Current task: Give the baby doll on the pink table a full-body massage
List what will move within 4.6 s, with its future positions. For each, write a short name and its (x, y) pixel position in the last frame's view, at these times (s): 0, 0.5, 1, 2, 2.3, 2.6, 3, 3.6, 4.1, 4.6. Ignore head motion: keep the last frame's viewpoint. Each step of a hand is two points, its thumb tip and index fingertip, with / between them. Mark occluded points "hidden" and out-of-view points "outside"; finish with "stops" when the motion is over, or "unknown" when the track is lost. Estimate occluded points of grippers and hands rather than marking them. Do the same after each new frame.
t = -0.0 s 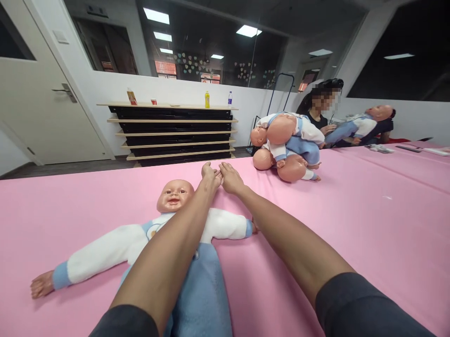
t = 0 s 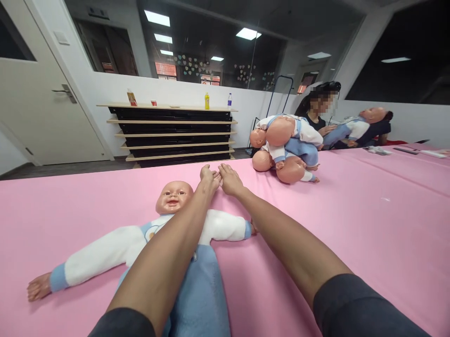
right hand: (222, 180)/(218, 166) (171, 209)/(177, 161) (145, 299)/(163, 230) (153, 278)/(144, 266) (168, 252)/(161, 234) (188, 240)/(185, 224) (171, 264)/(158, 245) (156, 267)/(142, 256) (189, 236)/(184, 224) (166, 265)/(154, 253)

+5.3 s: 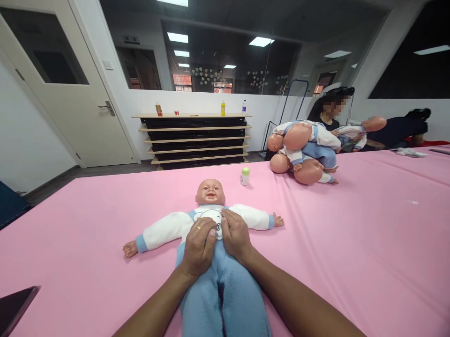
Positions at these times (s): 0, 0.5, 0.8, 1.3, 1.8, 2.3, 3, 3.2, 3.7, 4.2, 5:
left hand: (213, 232)/(219, 225) (212, 224)/(219, 218) (201, 219)/(205, 218) (210, 230)/(216, 230) (219, 230)/(227, 220) (196, 221)/(194, 207) (208, 229)/(208, 215) (208, 229)/(211, 217) (220, 231)/(224, 213) (190, 219)/(184, 208) (214, 234)/(219, 221)
right hand: (224, 219)/(219, 212) (226, 225)/(220, 216) (218, 233)/(211, 226) (210, 235)/(201, 225) (226, 224)/(222, 210) (211, 244)/(202, 232) (214, 228)/(215, 209) (223, 221)/(225, 208) (227, 225)/(223, 206) (206, 251)/(196, 242) (217, 224)/(208, 212)

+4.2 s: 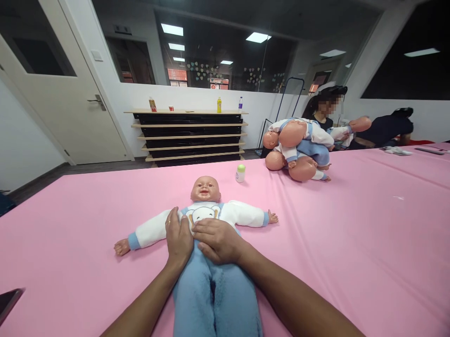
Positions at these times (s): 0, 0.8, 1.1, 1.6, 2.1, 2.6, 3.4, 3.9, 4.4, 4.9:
left hand: (184, 216)/(178, 206) (208, 230)/(213, 218) (208, 227)/(217, 217) (195, 221)/(195, 206) (191, 218)/(191, 206) (201, 225)/(203, 212) (194, 223)/(200, 209) (191, 219)/(189, 206) (211, 233)/(220, 226) (194, 219)/(199, 208)
right hand: (199, 248)/(190, 239) (211, 221)/(202, 209) (216, 217)/(208, 206) (215, 213)/(212, 213) (206, 236)/(190, 227) (215, 218)/(214, 205) (216, 226)/(210, 213) (201, 236)/(191, 223) (225, 215)/(228, 202) (214, 228)/(207, 212)

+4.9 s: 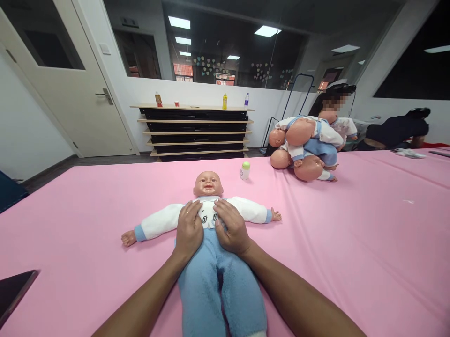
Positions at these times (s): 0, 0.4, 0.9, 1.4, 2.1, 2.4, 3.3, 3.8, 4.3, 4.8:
left hand: (198, 213)/(204, 203) (194, 212)/(191, 200) (216, 230)/(227, 219) (200, 215)/(208, 202) (211, 227)/(217, 218) (213, 222)/(222, 211) (208, 223)/(213, 208) (206, 216)/(213, 206) (191, 214)/(196, 200) (189, 217)/(186, 208)
right hand: (219, 223)/(213, 207) (207, 228)/(198, 217) (227, 208)/(224, 201) (221, 221)/(215, 207) (219, 213)/(217, 202) (225, 210)/(222, 201) (216, 217)/(211, 203) (222, 210)/(223, 199) (230, 209)/(225, 200) (233, 214)/(232, 203)

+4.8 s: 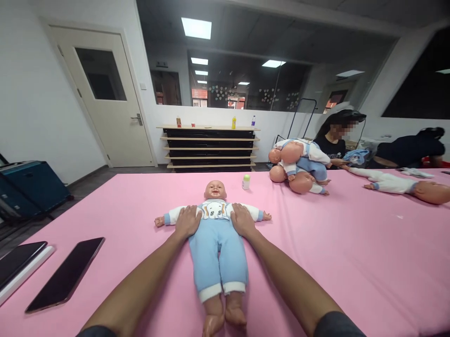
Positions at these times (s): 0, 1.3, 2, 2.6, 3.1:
left hand: (201, 212)/(198, 206) (168, 218)/(167, 214) (217, 201)/(215, 199) (175, 198)/(172, 197) (191, 188)/(185, 186)
right hand: (233, 212)/(233, 205) (264, 217)/(262, 214) (216, 215)/(213, 213) (258, 199)/(260, 196) unknown

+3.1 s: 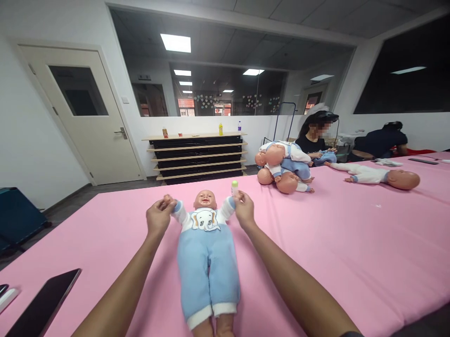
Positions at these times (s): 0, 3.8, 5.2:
left hand: (175, 203)/(170, 200) (186, 204)/(183, 206) (193, 203)/(191, 203)

